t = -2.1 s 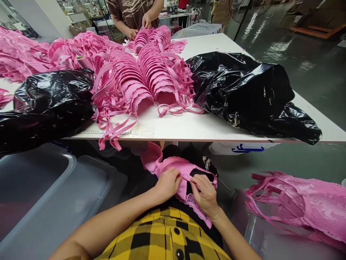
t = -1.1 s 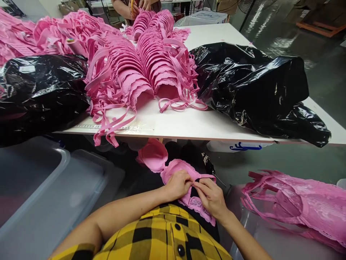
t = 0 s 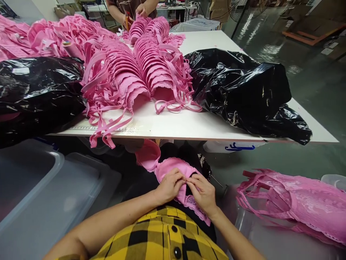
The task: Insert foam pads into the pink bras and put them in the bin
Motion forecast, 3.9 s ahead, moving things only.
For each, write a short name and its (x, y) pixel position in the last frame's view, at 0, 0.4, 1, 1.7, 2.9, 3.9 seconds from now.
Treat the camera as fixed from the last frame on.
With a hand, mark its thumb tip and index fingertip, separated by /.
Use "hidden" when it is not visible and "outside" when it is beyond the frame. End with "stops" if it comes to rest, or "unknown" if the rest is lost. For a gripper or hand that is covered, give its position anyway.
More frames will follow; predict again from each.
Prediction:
pink lace bra: (173, 170) (172, 173) (174, 172) (175, 173) (182, 175) (184, 173)
left hand: (183, 184)/(186, 188) (172, 193)/(172, 186) (181, 190)/(180, 173) (183, 192)/(181, 178) (195, 196)/(196, 187) (188, 191)/(191, 191)
right hand: (191, 183)/(186, 182) (188, 182)/(184, 181) (187, 188)/(181, 185) (191, 194)/(181, 188) (193, 191)/(189, 187) (203, 196)/(192, 191)

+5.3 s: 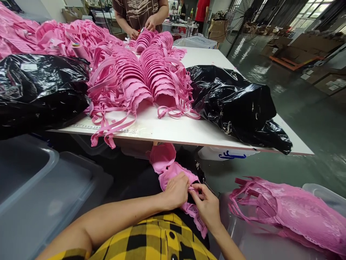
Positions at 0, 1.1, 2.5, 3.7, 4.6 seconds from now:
pink lace bra: (176, 175) (178, 175) (181, 177) (180, 180) (185, 185)
left hand: (187, 186)/(188, 188) (184, 195)/(185, 179) (191, 198)/(190, 182) (184, 196)/(182, 179) (172, 188)/(170, 194)
right hand: (192, 190)/(193, 189) (186, 186)/(186, 189) (190, 186)/(192, 185) (185, 201)/(181, 187) (190, 202)/(186, 186)

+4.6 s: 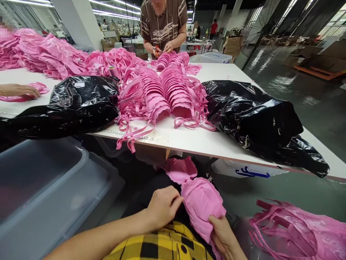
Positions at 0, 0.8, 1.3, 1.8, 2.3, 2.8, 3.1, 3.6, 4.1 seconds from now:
pink lace bra: (198, 196) (184, 191) (189, 193) (186, 186) (188, 188) (182, 183) (182, 187) stops
left hand: (186, 197)/(184, 203) (202, 214)/(203, 215) (186, 193)/(185, 198) (182, 183)/(180, 179) (186, 185)/(184, 177) (176, 175)/(175, 171) (176, 178)/(176, 173) (184, 198)/(182, 179) (185, 203)/(181, 184)
right hand: (204, 216)/(199, 198) (193, 214)/(193, 212) (198, 211)/(194, 196) (207, 198)/(203, 192) (198, 194)/(194, 198) (195, 203)/(189, 193) (186, 202)/(182, 204) (192, 200)/(196, 210) (188, 199)/(192, 210)

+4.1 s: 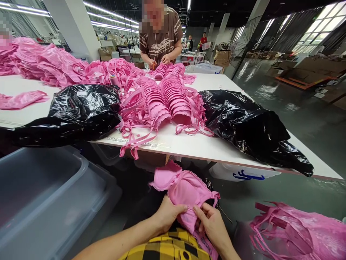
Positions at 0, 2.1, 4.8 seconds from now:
pink lace bra: (185, 193) (280, 234) hidden
left hand: (190, 209)/(184, 190) outside (180, 155)/(187, 152)
right hand: (192, 205)/(197, 216) outside unknown

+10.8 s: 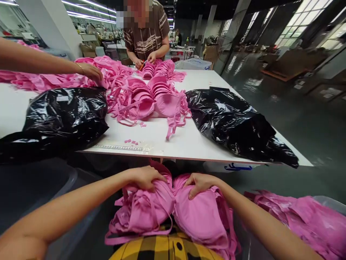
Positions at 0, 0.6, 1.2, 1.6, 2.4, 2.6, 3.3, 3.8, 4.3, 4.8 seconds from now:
stack of nested pink bras: (173, 209) (177, 194) (169, 200) (159, 204) stops
pink oval foam pad: hidden hidden hidden hidden (175, 188) (151, 195) (147, 234) (139, 249) (139, 253) (144, 240)
left hand: (153, 190)/(169, 181) (171, 185)/(185, 178) (145, 222)/(155, 220) (139, 241)/(151, 254) (152, 212)/(163, 206) (149, 198)/(159, 196) (152, 227)/(159, 193) outside/(150, 225) outside/(146, 229) outside/(152, 229)
right hand: (191, 200)/(183, 193) (234, 134)/(231, 135) unknown

